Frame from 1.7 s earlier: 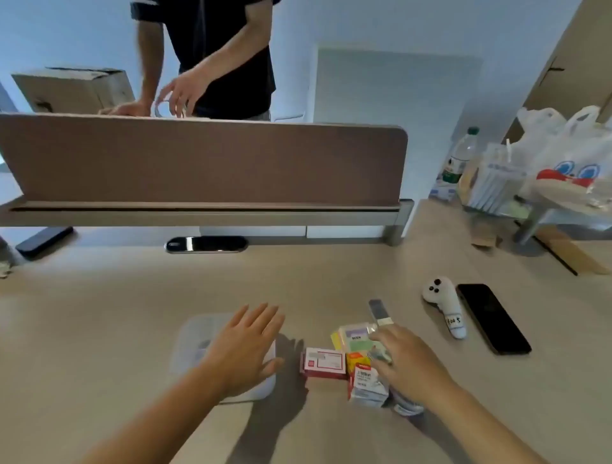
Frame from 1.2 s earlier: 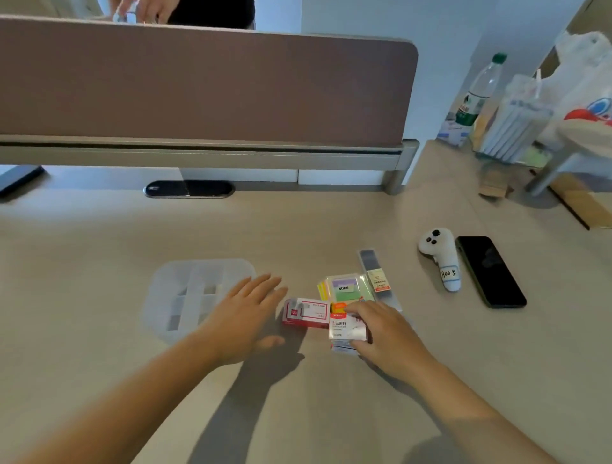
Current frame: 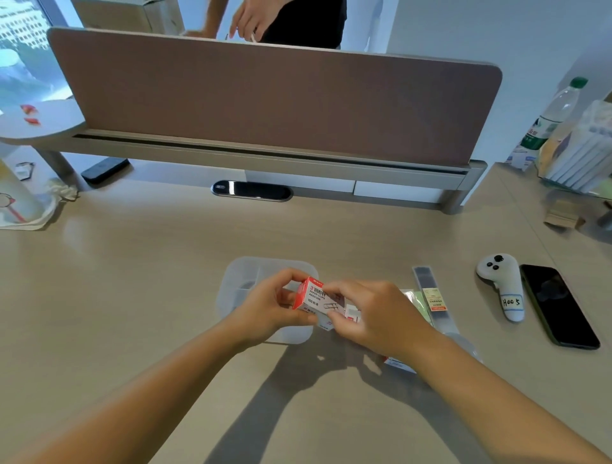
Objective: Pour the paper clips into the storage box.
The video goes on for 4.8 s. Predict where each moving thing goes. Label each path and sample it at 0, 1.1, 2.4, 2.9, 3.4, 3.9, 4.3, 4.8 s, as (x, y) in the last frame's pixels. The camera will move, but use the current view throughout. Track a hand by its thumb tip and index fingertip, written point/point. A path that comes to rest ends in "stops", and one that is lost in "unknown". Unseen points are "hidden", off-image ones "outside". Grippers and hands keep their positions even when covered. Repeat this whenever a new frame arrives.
red and white paper clip box: (318, 300) (280, 298) (229, 326) (227, 299) (226, 291) (230, 292) stops
bunch of silver paper clips: hidden (286, 293) (236, 305) (232, 283) (232, 280) (237, 281) stops
left hand: (316, 317)/(319, 287) (286, 312)/(283, 254) (232, 314)/(231, 291) (233, 290)/(225, 270) (233, 286)/(223, 268) (238, 288)/(227, 262) (229, 291)/(219, 274) (233, 292)/(223, 272)
right hand: (328, 308)/(320, 290) (305, 244)/(314, 250) (245, 298)/(241, 303) (238, 278)/(244, 281) (239, 280)/(231, 268) (244, 282)/(236, 274) stops

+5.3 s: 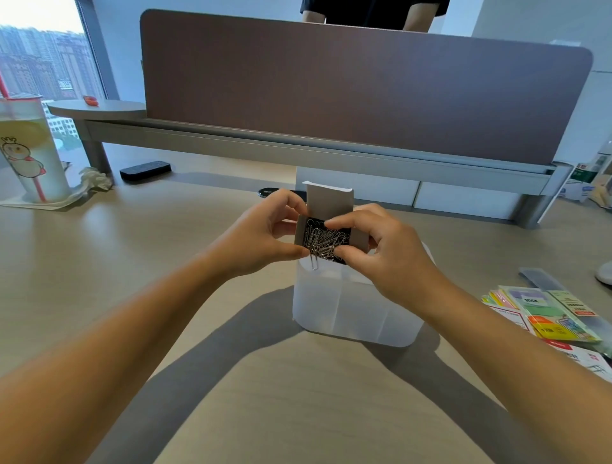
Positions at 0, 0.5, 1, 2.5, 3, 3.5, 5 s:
bunch of silver paper clips: (325, 240) (322, 243) (325, 242) (325, 242) (322, 248) (326, 248) (316, 314)
left hand: (311, 249)/(311, 216) (311, 248)/(310, 213) (309, 248)/(311, 214) (306, 246)/(313, 215) (304, 247)/(307, 215) (307, 247)/(311, 217) (302, 238)/(305, 216)
right hand: (332, 239)/(320, 215) (328, 241)/(318, 214) (329, 255)/(318, 218) (329, 259)/(314, 223) (338, 257)/(314, 230) (345, 256)/(317, 228) (345, 254)/(325, 238)

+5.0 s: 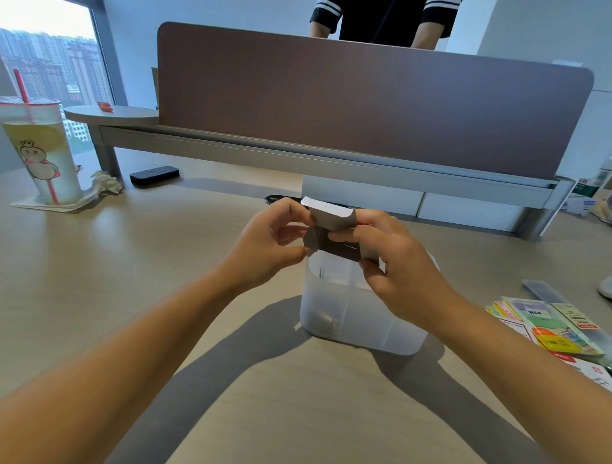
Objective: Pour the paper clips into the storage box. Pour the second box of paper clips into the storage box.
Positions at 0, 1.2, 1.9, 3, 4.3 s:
red and white paper clip box: (332, 236) (199, 327) (176, 277) (167, 276) (167, 276)
red and white paper clip box: (586, 370) (586, 370) hidden (579, 394) (508, 431)
left hand: (311, 246)/(316, 225) (201, 349)/(176, 293) (182, 295)/(150, 249) (525, 441)/(494, 379) (469, 412)/(483, 383)
right hand: (354, 262)/(335, 246) (258, 372)/(248, 320) (242, 394)/(234, 342) (570, 390)/(554, 365) (497, 409)/(479, 378)

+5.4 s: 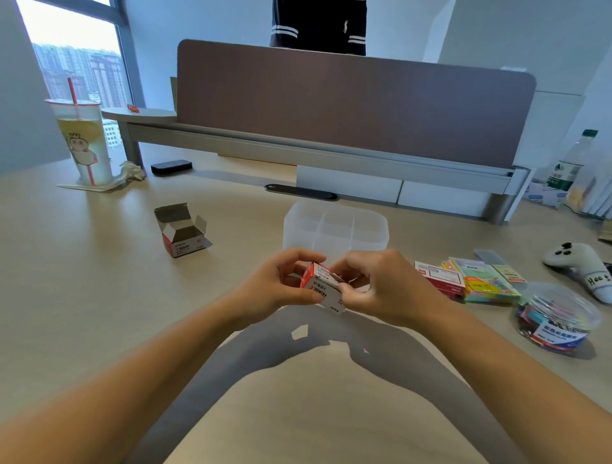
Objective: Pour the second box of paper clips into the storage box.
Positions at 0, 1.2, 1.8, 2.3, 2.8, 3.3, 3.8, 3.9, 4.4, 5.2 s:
red and white paper clip box: (324, 286) (310, 273) (307, 272) (304, 210) (306, 197) (309, 200) (308, 202) (308, 202) (309, 205) (305, 207)
bunch of silver paper clips: hidden hidden (311, 267) (310, 206) (309, 194) (310, 198) (308, 203) (307, 204) (309, 207) (306, 209)
left hand: (321, 292)/(330, 259) (301, 275)/(295, 246) (300, 281)/(307, 247) (299, 216)/(304, 183) (302, 202)/(309, 177) (308, 207)/(311, 180) (300, 212)/(298, 182) (300, 213)/(296, 184) (299, 216)/(301, 188) (296, 217)/(297, 194)
right hand: (329, 283)/(321, 267) (319, 247)/(326, 246) (329, 225)/(340, 229) (306, 186)/(316, 189) (318, 187)/(319, 182) (321, 190)/(322, 184) (316, 196)/(316, 184) (316, 197)/(316, 183) (317, 202)/(316, 187) (312, 206)/(310, 190)

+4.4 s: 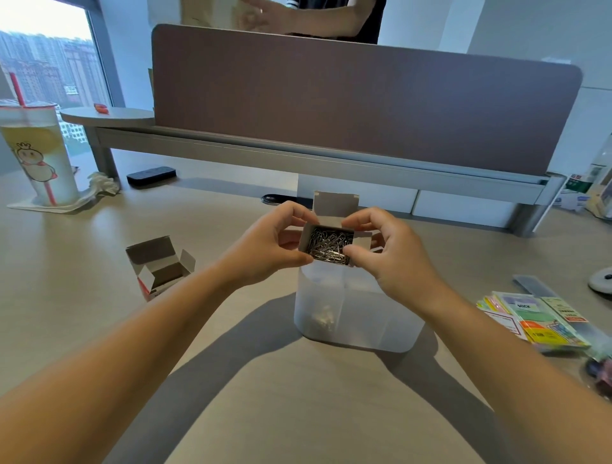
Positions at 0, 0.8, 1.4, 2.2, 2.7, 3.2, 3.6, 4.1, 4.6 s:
red and white paper clip box: (330, 242) (326, 246) (326, 245) (325, 245) (324, 242) (320, 243) (320, 242) (332, 243) (259, 295)
bunch of silver paper clips: (330, 245) (326, 248) (325, 248) (323, 255) (322, 262) (319, 262) (321, 318) stops
left hand: (316, 254)/(320, 221) (312, 255)/(315, 229) (309, 255)/(314, 232) (307, 255)/(313, 236) (307, 254)/(312, 235) (306, 254)/(308, 234) (308, 251)/(307, 233) (323, 259)/(324, 219) (257, 311)/(245, 268)
right hand: (341, 239)/(340, 220) (336, 245)/(333, 226) (334, 251)/(330, 229) (331, 256)/(328, 238) (332, 257)/(322, 239) (330, 258)/(318, 238) (333, 258)/(321, 239) (348, 232)/(342, 217) (322, 324)/(314, 283)

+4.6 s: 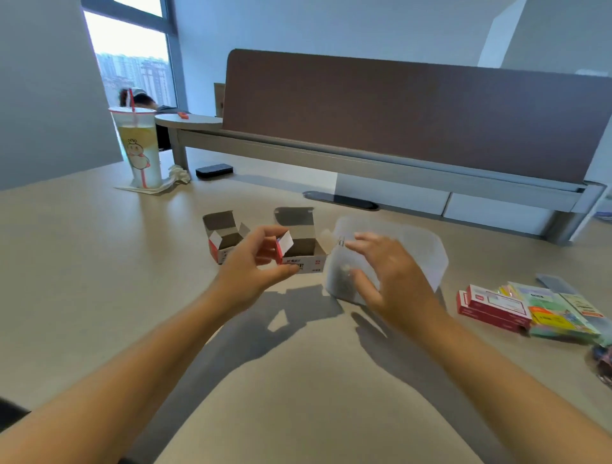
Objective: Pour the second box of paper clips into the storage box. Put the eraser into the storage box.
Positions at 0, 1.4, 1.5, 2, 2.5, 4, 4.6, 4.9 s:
red and white paper clip box: (299, 251) (242, 260) stops
flat red and white staple box: (498, 304) (498, 304) (498, 304) (492, 302) (478, 333) (407, 335) (427, 337) (436, 339)
left hand: (297, 263)/(291, 230) (394, 362)/(391, 326) (424, 366)/(415, 330) (449, 364)/(441, 329) (448, 351)/(436, 291) (388, 343)/(393, 297) (372, 336)/(380, 309) (359, 330)/(367, 306)
right hand: (345, 276)/(342, 248) (425, 365)/(409, 330) (458, 373)/(442, 339) (487, 314)/(497, 290) (472, 345)/(479, 301) (392, 343)/(393, 300) (410, 345)/(410, 305) (419, 347)/(418, 311)

